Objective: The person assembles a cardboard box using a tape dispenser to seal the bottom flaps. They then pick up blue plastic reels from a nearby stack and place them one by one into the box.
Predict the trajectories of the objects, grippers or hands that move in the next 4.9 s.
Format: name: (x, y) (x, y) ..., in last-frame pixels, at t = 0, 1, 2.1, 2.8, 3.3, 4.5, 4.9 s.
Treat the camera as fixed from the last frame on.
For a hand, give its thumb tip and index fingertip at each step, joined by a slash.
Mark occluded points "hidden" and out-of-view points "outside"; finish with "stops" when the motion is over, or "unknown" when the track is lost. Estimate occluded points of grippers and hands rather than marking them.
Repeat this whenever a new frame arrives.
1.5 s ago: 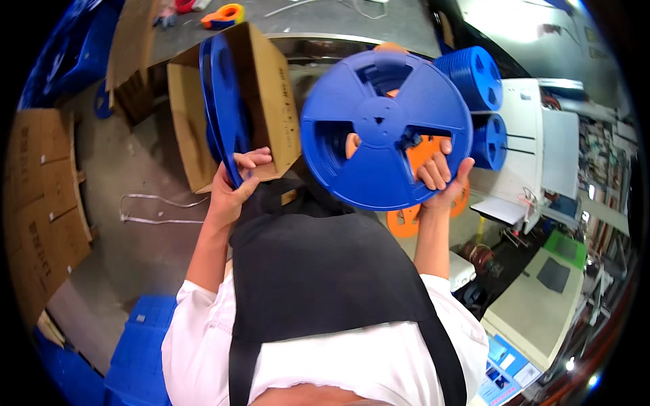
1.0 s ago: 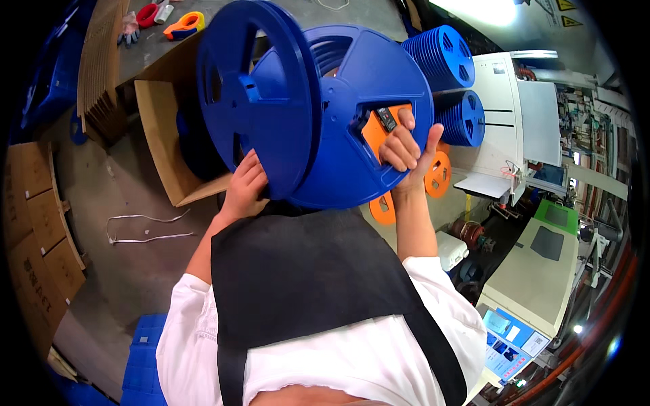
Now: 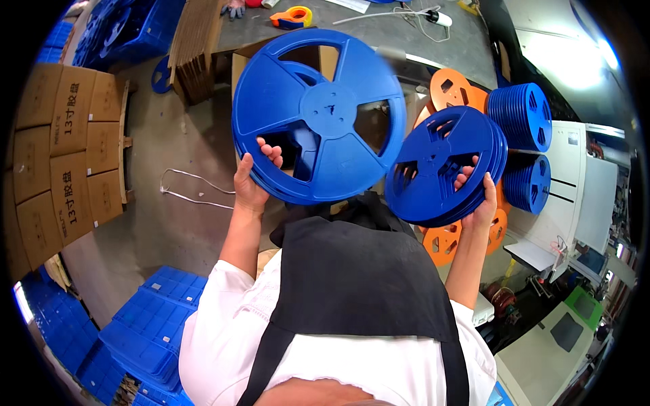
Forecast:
open cardboard box: (279, 101) (279, 101) (279, 101) (279, 101) (304, 79) (324, 95) (324, 95)
small bunch of blue reels: (320, 114) (283, 125) (332, 130) (320, 118) stops
stack of blue reels: (445, 164) (432, 159) (414, 175) (387, 135) (387, 135) (441, 174) (468, 206)
blue plastic reel: hidden hidden hidden hidden hidden (444, 170) (473, 201)
left hand: (243, 154)/(256, 140) (287, 142)/(289, 135) (344, 150)/(343, 145) (315, 146)/(297, 134) (277, 132)/(274, 120) (363, 148)/(369, 126) (402, 211)/(410, 206)
right hand: (488, 173)/(475, 157) (491, 179)/(474, 154) (451, 187)/(441, 177) (392, 143)/(395, 139) (392, 139)/(395, 137) (498, 229)/(483, 209) (507, 238)/(496, 218)

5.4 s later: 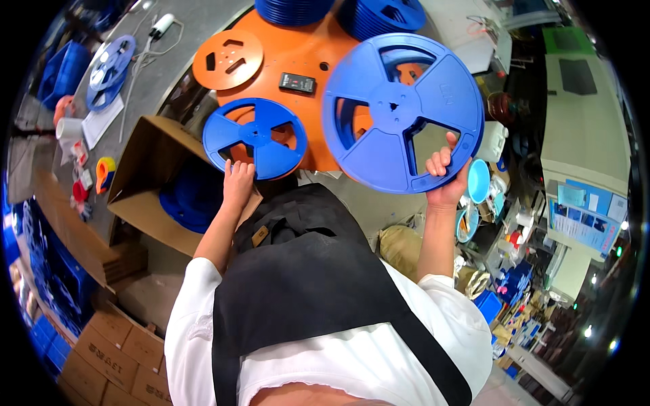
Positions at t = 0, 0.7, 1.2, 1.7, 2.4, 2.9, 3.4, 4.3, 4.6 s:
stack of blue reels: (401, 112) (291, 135) (287, 143) (341, 142) (265, 144) (216, 190) (224, 187) (280, 188) (284, 190)
blue plastic reel: (255, 137) (214, 150) stops
blue plastic reel: (396, 109) (287, 134) (208, 136) (198, 177) (148, 193) (154, 202) (167, 188) (215, 167) (223, 165)
left hand: (249, 173)/(249, 170) (238, 202)/(246, 187) (201, 213)/(198, 202) (188, 235)/(186, 221) (190, 221)/(179, 213) (174, 228)/(172, 209) (176, 228)/(178, 201) (203, 207)/(213, 185) (207, 202)/(218, 183)
right hand: (471, 156)/(448, 133) (407, 155)/(372, 139) (333, 117)/(307, 108) (407, 140)/(379, 127) (361, 163)/(339, 139) (293, 172)/(295, 149) (244, 189)/(242, 185) (400, 187)/(384, 185) (393, 197)/(367, 199)

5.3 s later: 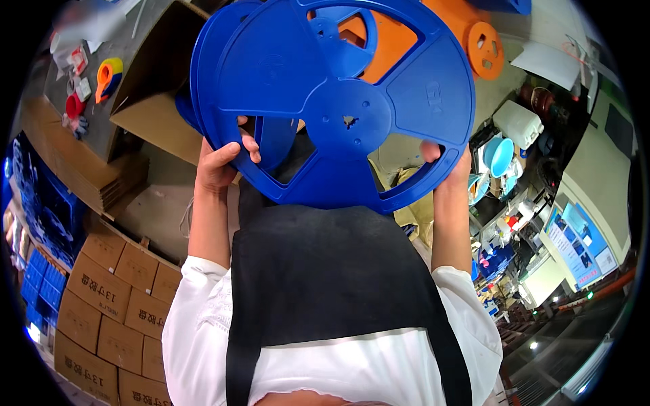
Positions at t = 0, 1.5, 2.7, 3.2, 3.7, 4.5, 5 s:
stack of blue reels: (343, 107) (292, 95) (342, 31) (348, 33) (346, 35) (387, 140) (413, 279)
blue plastic reel: (333, 36) (333, 36) (333, 36) (333, 36) (253, 32) (447, 164) (432, 292)
blue plastic reel: (239, 86) (199, 143) (234, 91) (229, 95) (219, 99) (231, 104) (231, 104)
left hand: (236, 147)/(244, 117) (204, 162)/(199, 143) (227, 96)/(218, 91) (233, 104)/(228, 103) (230, 127)/(214, 117) (233, 129)/(222, 112) (361, 188)/(371, 182)
right hand: (457, 125)/(439, 124) (387, 72)/(372, 74) (321, 89)/(320, 56) (327, 91)/(324, 58) (323, 89)/(318, 55) (389, 176)/(390, 172) (392, 299)/(389, 297)

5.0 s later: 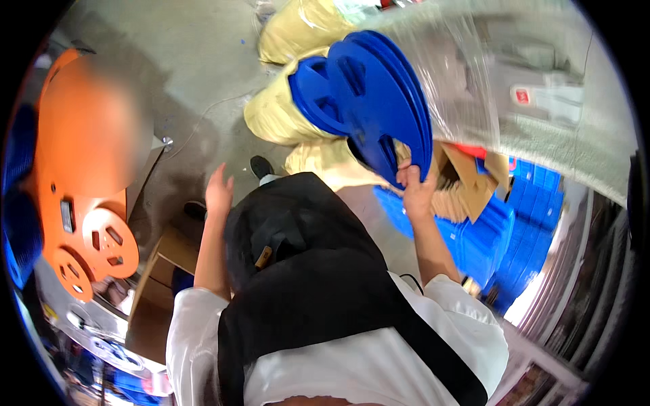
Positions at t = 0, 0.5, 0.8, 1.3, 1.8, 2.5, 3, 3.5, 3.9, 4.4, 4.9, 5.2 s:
open cardboard box: (162, 294) (162, 294) (162, 294) (162, 294) (162, 294) (162, 294) (162, 294) (162, 294) (174, 307) stops
stack of blue reels: (381, 107) (400, 150) (373, 175) hidden hidden hidden hidden hidden hidden hidden hidden hidden
blue plastic reel: (393, 99) (407, 145) (379, 170) hidden hidden hidden hidden hidden hidden hidden hidden hidden
yellow woven sack: (330, 164) (352, 166) (350, 168) (366, 163) (345, 172) (368, 169) (367, 155) (313, 178) hidden hidden hidden hidden
left hand: (231, 181)/(223, 166) (344, 171)/(352, 165) (336, 187)/(334, 189) (339, 184)/(339, 184) (307, 205)/(308, 204) (324, 172)/(325, 173) (322, 165)/(325, 164) (237, 211)/(230, 198) (227, 288)/(222, 285) (199, 286)/(197, 285) (186, 272)/(187, 272) (187, 272)/(187, 272)
right hand: (406, 164)/(402, 166) (416, 182)/(409, 188) (387, 176)/(385, 186) (337, 162)/(348, 158) (373, 154)/(382, 150) (405, 178)/(406, 175) (396, 152)/(402, 147) (266, 171)/(251, 154) (137, 219)/(127, 210) unknown

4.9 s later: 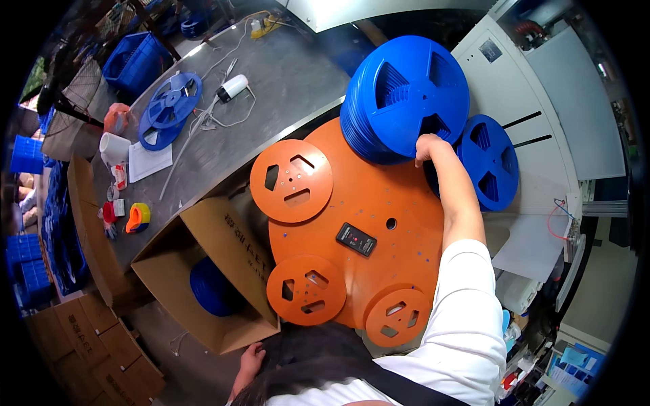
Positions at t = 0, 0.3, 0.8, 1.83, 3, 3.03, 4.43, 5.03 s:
stack of blue reels: (411, 96) (409, 113) (263, 347) outside outside outside outside outside
blue plastic reel: (419, 94) (414, 111) (240, 355) outside (297, 285) (298, 283) (235, 366) (235, 366)
small bunch of blue reels: hidden hidden hidden hidden hidden hidden (261, 341) (205, 335)
left hand: (264, 352)/(260, 344) (262, 350)/(258, 341) (238, 328)/(236, 318) (249, 358)/(230, 342) (264, 278)/(255, 263) (266, 275)/(255, 261) (229, 369)/(232, 364) (183, 365)/(184, 353)
right hand: (420, 166)/(423, 154) (390, 177)/(393, 170) (378, 346)/(360, 338) outside outside outside outside/(363, 405) outside

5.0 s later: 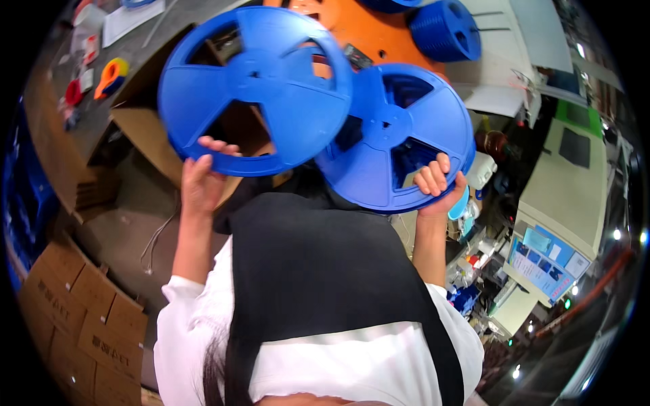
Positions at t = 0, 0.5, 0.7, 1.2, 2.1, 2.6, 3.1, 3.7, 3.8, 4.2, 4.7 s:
stack of blue reels: (394, 135) (399, 124) (394, 118) (387, 126) (399, 155) (396, 167) (407, 151) (417, 139) (415, 139) (403, 145) (398, 138)
small bunch of blue reels: (256, 86) (188, 101) (222, 97) (304, 87) (361, 115) (280, 88) (260, 80) (234, 117) (234, 115) (213, 129) (202, 132)
left hand: (208, 158)/(208, 141) (242, 150)/(236, 141) (279, 147)/(282, 125) (290, 164)/(291, 153) (314, 158)/(317, 152) (196, 119)/(212, 116) (178, 128)/(194, 118) (228, 135)/(222, 135) (228, 136)/(224, 138) (217, 133)/(215, 129) (258, 132)/(251, 105)
right hand: (464, 173)/(449, 170) (481, 195)/(464, 194) (484, 180)/(467, 181) (480, 191)/(461, 194) (465, 158)/(446, 142) (441, 174)/(426, 173) (470, 184)/(451, 176) (492, 214)/(474, 208) (492, 211)/(474, 205) (481, 192)/(457, 183) (481, 194)/(460, 188)

